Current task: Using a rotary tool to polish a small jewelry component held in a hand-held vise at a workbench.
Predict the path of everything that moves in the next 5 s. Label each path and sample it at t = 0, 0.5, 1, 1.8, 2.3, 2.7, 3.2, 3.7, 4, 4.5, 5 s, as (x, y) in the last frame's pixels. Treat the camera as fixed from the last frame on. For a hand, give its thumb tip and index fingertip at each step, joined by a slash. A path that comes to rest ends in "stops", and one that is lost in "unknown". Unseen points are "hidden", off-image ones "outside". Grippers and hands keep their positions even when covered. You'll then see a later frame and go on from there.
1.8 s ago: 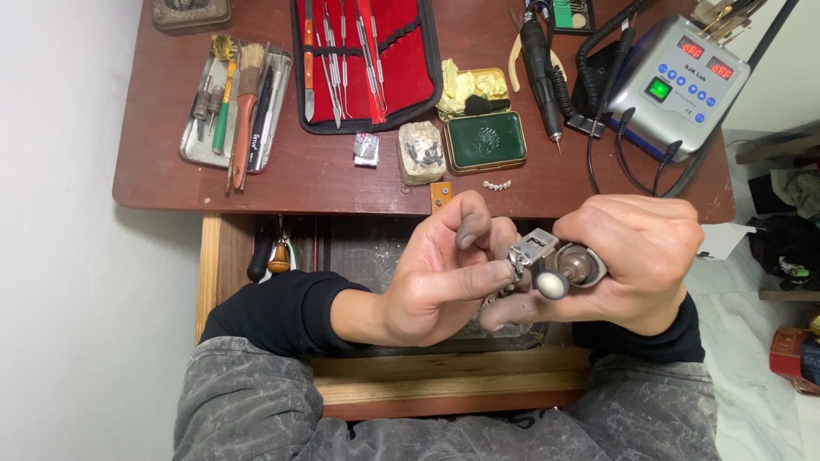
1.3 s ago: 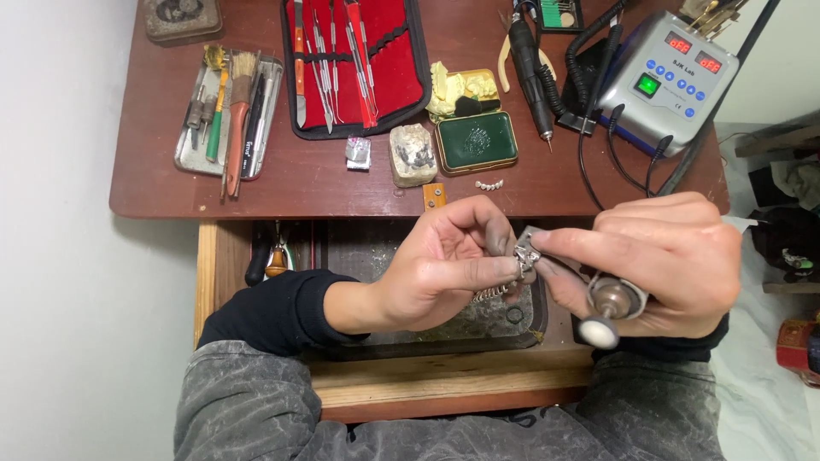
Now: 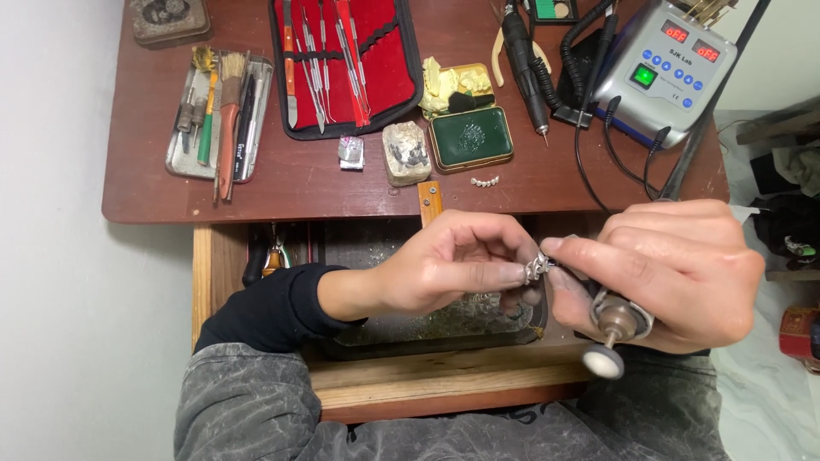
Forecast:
silver chain bracelet with box clasp: (536, 266) (527, 258) (509, 253) (507, 254) (494, 241) (493, 242) stops
rotary handpiece with polishing wheel: (619, 316) (613, 316) (600, 279) (564, 249) (544, 243) stops
left hand: (521, 275)/(532, 275) (510, 264)/(525, 263) (497, 272)/(515, 260) (497, 272)/(506, 266) (484, 254)/(491, 250) (484, 255)/(489, 250) (481, 255)/(486, 253) (477, 256)/(485, 253) (481, 262)/(492, 255) stops
right hand: (538, 282)/(557, 242) (526, 279)/(545, 242) (510, 341)/(579, 246) (482, 333)/(553, 233) (472, 301)/(542, 232) (471, 298)/(538, 230) (472, 292)/(540, 235) (471, 302)/(543, 231) (475, 296)/(538, 234) (475, 298)/(541, 238) (478, 286)/(535, 233)

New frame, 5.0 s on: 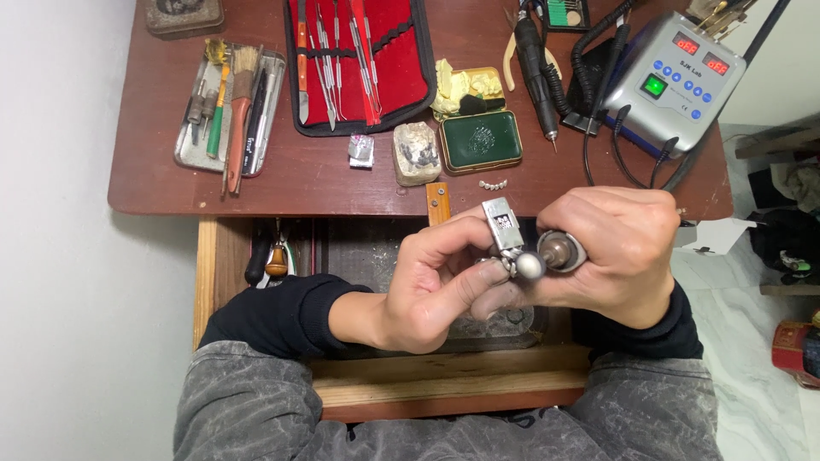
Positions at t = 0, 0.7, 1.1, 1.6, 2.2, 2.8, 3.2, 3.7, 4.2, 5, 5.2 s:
rotary handpiece with polishing wheel: (559, 251) (565, 256) (559, 257) (552, 253) (552, 258) (587, 254) (567, 253) (564, 255) stops
left hand: (501, 265)/(509, 259) (501, 270)/(519, 263) (500, 264)/(513, 265) (496, 256)/(504, 257) (494, 256)/(492, 262) (506, 261)/(505, 273) (501, 259)/(501, 278) (502, 268)/(509, 284) stops
right hand: (494, 291)/(552, 240) (486, 294)/(554, 237) (493, 297)/(552, 239) (495, 288)/(549, 234) (493, 293)/(545, 234) (506, 304)/(578, 230) (511, 302)/(561, 226) (513, 311)/(560, 229) (510, 308)/(554, 235) (500, 301)/(560, 229) (501, 297)/(557, 233)

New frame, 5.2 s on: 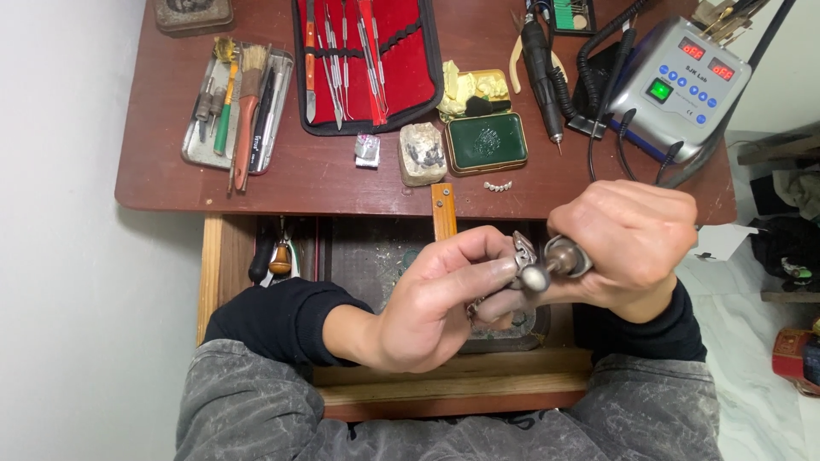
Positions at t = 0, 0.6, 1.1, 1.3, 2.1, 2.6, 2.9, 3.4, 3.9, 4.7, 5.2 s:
left hand: (509, 265)/(514, 285) (509, 267)/(514, 283) (509, 266)/(512, 278) (510, 267)/(513, 283) (511, 273)/(514, 286) (506, 269)/(504, 282) (507, 270)/(506, 287) (507, 267)/(498, 283) (510, 270)/(504, 287) (508, 268)/(499, 285) (504, 266)/(498, 279)
right hand: (507, 298)/(563, 234) (504, 316)/(563, 234) (510, 302)/(561, 230) (514, 306)/(561, 230) (531, 303)/(569, 237) (506, 306)/(560, 234) (510, 311)/(564, 239) (516, 307)/(557, 238) (519, 304)/(568, 236) stops

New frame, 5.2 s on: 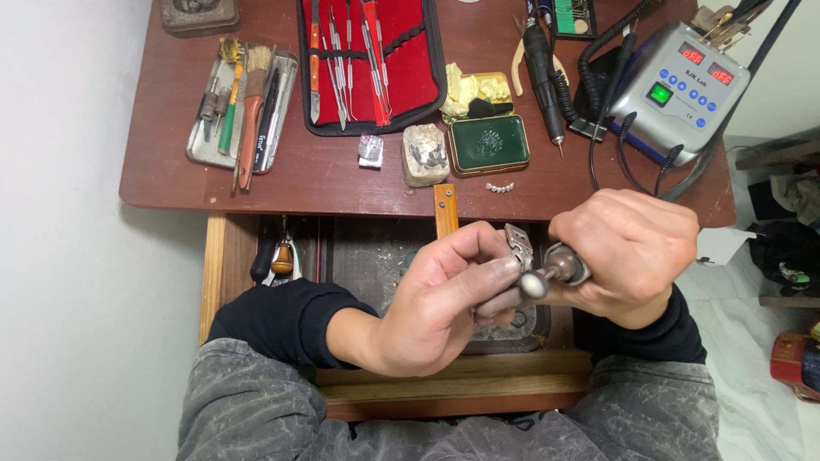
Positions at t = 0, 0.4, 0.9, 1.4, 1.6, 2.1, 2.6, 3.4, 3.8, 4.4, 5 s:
silver chain bracelet with box clasp: (521, 254) (523, 256) (523, 259) (524, 257) (528, 262) (528, 267) (538, 272) (539, 271) (540, 271) (540, 280) (543, 268)
rotary handpiece with polishing wheel: (565, 264) (579, 265) (578, 265) (574, 265) (579, 264) (586, 268) (591, 278) (580, 272) (575, 274) (590, 263) (635, 307)
left hand: (509, 265)/(503, 278) (510, 265)/(507, 275) (510, 269)/(505, 279) (511, 267)/(500, 281) (515, 273)/(508, 287) (514, 269)/(517, 283) (518, 283)/(527, 283) (519, 282)/(517, 285) (521, 278)/(519, 285) (520, 283)/(526, 287) (533, 268)/(529, 278)
right hand: (523, 297)/(559, 235) (532, 293)/(573, 234) (532, 298)/(572, 235) (524, 297)/(566, 234) (524, 303)/(570, 236) (541, 299)/(574, 238) (555, 301)/(583, 247) (536, 306)/(573, 243) (531, 302)/(567, 247) (524, 305)/(576, 237) (554, 282)/(557, 243)

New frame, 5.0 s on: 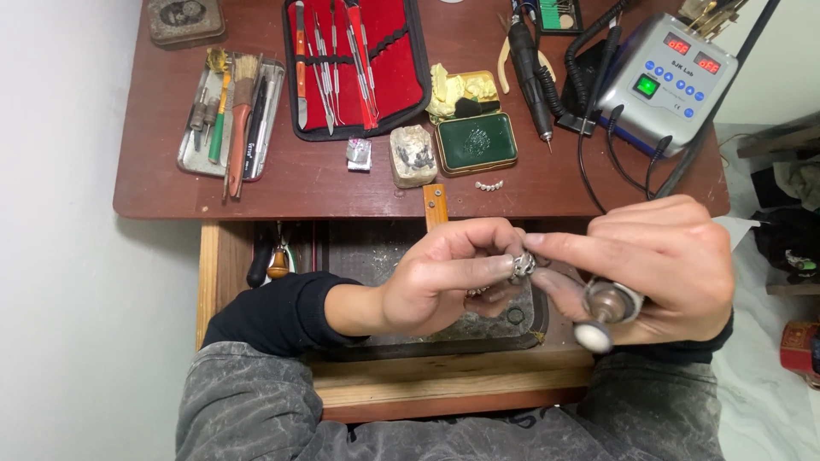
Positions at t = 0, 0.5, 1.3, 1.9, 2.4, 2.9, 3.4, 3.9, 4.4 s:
silver chain bracelet with box clasp: (521, 265) (546, 261) (507, 221) (334, 101) (351, 108) (417, 132) (510, 238) (516, 249) (509, 250)
rotary handpiece with polishing wheel: (611, 301) (621, 285) (635, 232) (473, 156) (474, 161) (494, 144) (591, 248) (568, 253) (552, 249)
left hand: (511, 265)/(509, 275) (529, 265)/(531, 272) (496, 234)/(513, 232) (327, 113)/(352, 104) (347, 125)/(362, 109) (410, 153)/(424, 141) (494, 251)/(505, 250) (501, 265)/(508, 253) (498, 261)/(503, 250)
right hand: (532, 278)/(534, 239) (564, 270)/(552, 240) (564, 247)/(593, 196) (452, 166)/(459, 150) (471, 162)/(473, 161) (467, 161)/(468, 113) (481, 313)/(577, 233) (481, 322)/(558, 240) (478, 296)/(543, 237)

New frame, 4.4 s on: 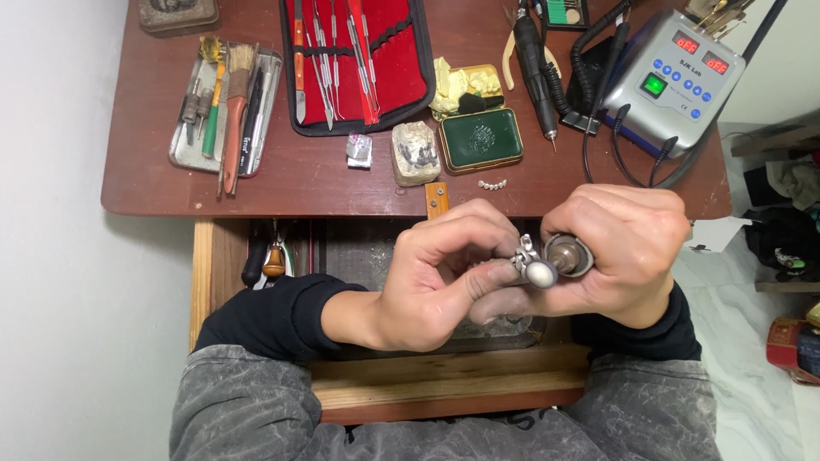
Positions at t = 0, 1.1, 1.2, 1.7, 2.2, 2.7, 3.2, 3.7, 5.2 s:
left hand: (512, 269)/(516, 257) (507, 260)/(511, 245) (508, 265)/(513, 252) (512, 268)/(514, 256) (513, 269)/(517, 257) (512, 268)/(512, 256) (507, 263)/(509, 251) (507, 273)/(514, 260) (511, 275)/(519, 281)

